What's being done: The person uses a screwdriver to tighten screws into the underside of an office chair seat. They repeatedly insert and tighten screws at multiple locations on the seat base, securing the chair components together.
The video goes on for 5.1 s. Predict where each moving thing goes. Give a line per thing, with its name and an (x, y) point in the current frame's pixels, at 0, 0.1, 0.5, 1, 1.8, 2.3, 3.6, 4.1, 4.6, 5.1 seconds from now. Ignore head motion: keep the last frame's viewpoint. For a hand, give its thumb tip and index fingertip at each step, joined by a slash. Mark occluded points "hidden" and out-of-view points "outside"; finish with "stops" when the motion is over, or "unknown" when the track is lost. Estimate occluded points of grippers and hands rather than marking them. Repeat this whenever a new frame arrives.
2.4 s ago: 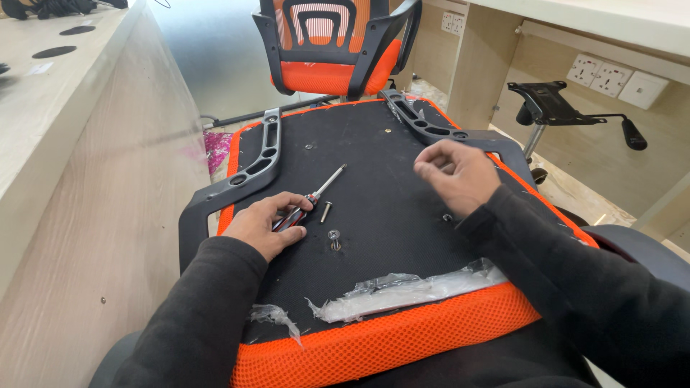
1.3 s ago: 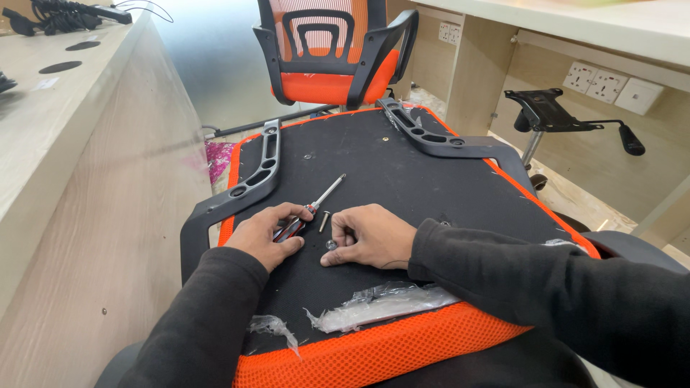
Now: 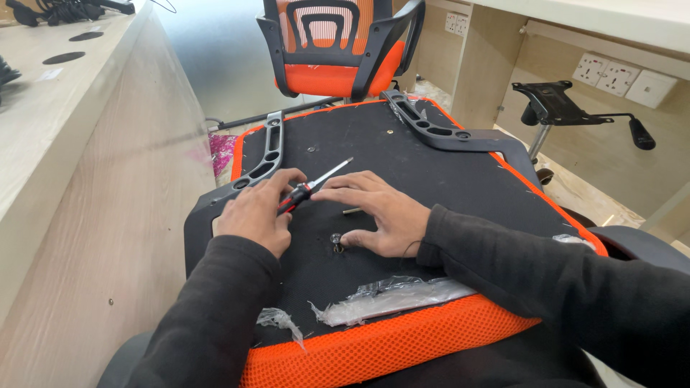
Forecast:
red and black screwdriver: (303, 191) (303, 182) (331, 179) (331, 140) (309, 157) (311, 159) (305, 159) (309, 167) (313, 159) (317, 160)
left hand: (286, 218)/(297, 184) (281, 209)/(295, 170) (300, 184)/(322, 168) (321, 254)/(326, 236) (333, 248)/(332, 235) (335, 240)/(335, 226) (340, 230)/(347, 221) stops
right hand: (344, 246)/(315, 197) (342, 231)/(316, 177) (370, 187)/(345, 172) (330, 193)/(327, 192) (323, 204)/(316, 202) (326, 207)/(318, 202) (327, 197)/(316, 194) (320, 202)/(319, 200) (327, 200)/(319, 197) (329, 198)/(322, 193)

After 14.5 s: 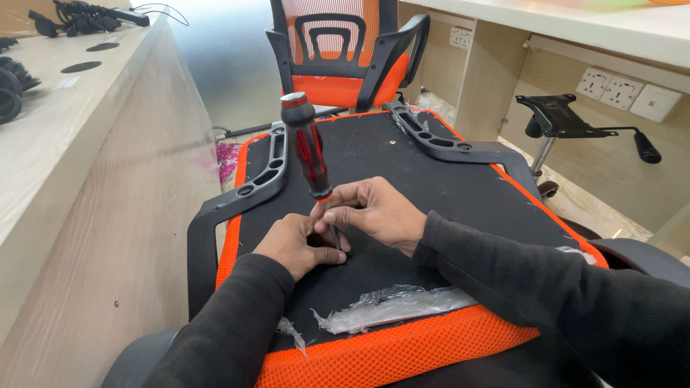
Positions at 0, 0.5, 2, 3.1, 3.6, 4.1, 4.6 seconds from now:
red and black screwdriver: (317, 178) (325, 177) (322, 177) (311, 160) (384, 143) (491, 132) (480, 141)
left hand: (343, 259)/(343, 249) (343, 261)/(349, 247) (343, 253)/(345, 247) (310, 190)/(322, 205) (372, 188)/(378, 184) (370, 226)/(371, 219) (402, 211)/(409, 215)
right hand: (328, 218)/(320, 216) (329, 215)/(323, 214) (333, 198)/(310, 187) (350, 228)/(346, 214) (379, 153)/(365, 152) (508, 114)/(472, 130) (498, 123)/(464, 142)

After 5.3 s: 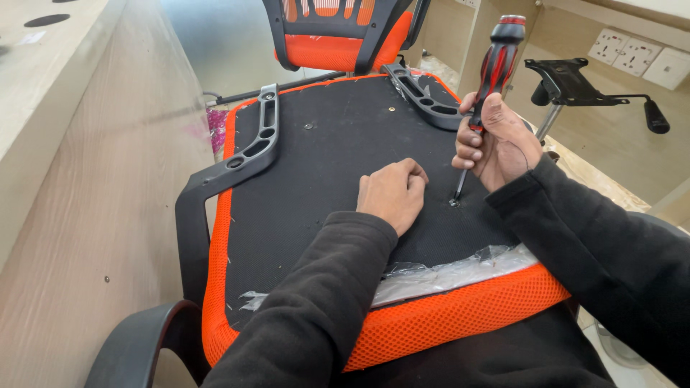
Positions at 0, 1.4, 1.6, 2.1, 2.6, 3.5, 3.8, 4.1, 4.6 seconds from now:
red and black screwdriver: (481, 111) (468, 118) (458, 118) (460, 117) (455, 115) (453, 117) (450, 117) (454, 114) (469, 113)
left hand: (417, 178)/(423, 181) (466, 201)/(449, 193) (467, 202)/(446, 193) (466, 203)/(450, 193) (466, 202)/(451, 195) (466, 196)/(451, 184) (465, 198)/(444, 191) (463, 200)/(453, 190) (464, 202)/(453, 192)
right hand: (501, 88)/(466, 110) (489, 108)/(456, 119) (472, 125)/(454, 118) (468, 129)/(451, 119) (465, 127)/(456, 116) (447, 152)/(442, 132) (446, 162)/(447, 149) (454, 158)/(448, 148) (459, 156)/(454, 149)

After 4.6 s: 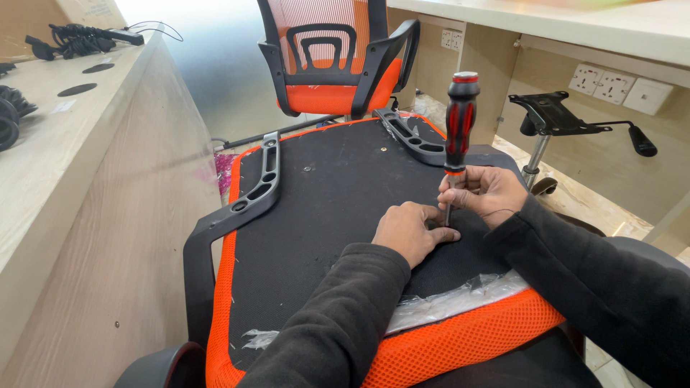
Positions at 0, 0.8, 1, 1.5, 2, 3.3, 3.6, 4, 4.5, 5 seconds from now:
right hand: (449, 194)/(444, 188) (445, 189)/(441, 185) (445, 190)/(444, 181) (446, 188)/(445, 181) (450, 180)/(440, 175) (449, 184)/(448, 178) (449, 190)/(444, 181) stops

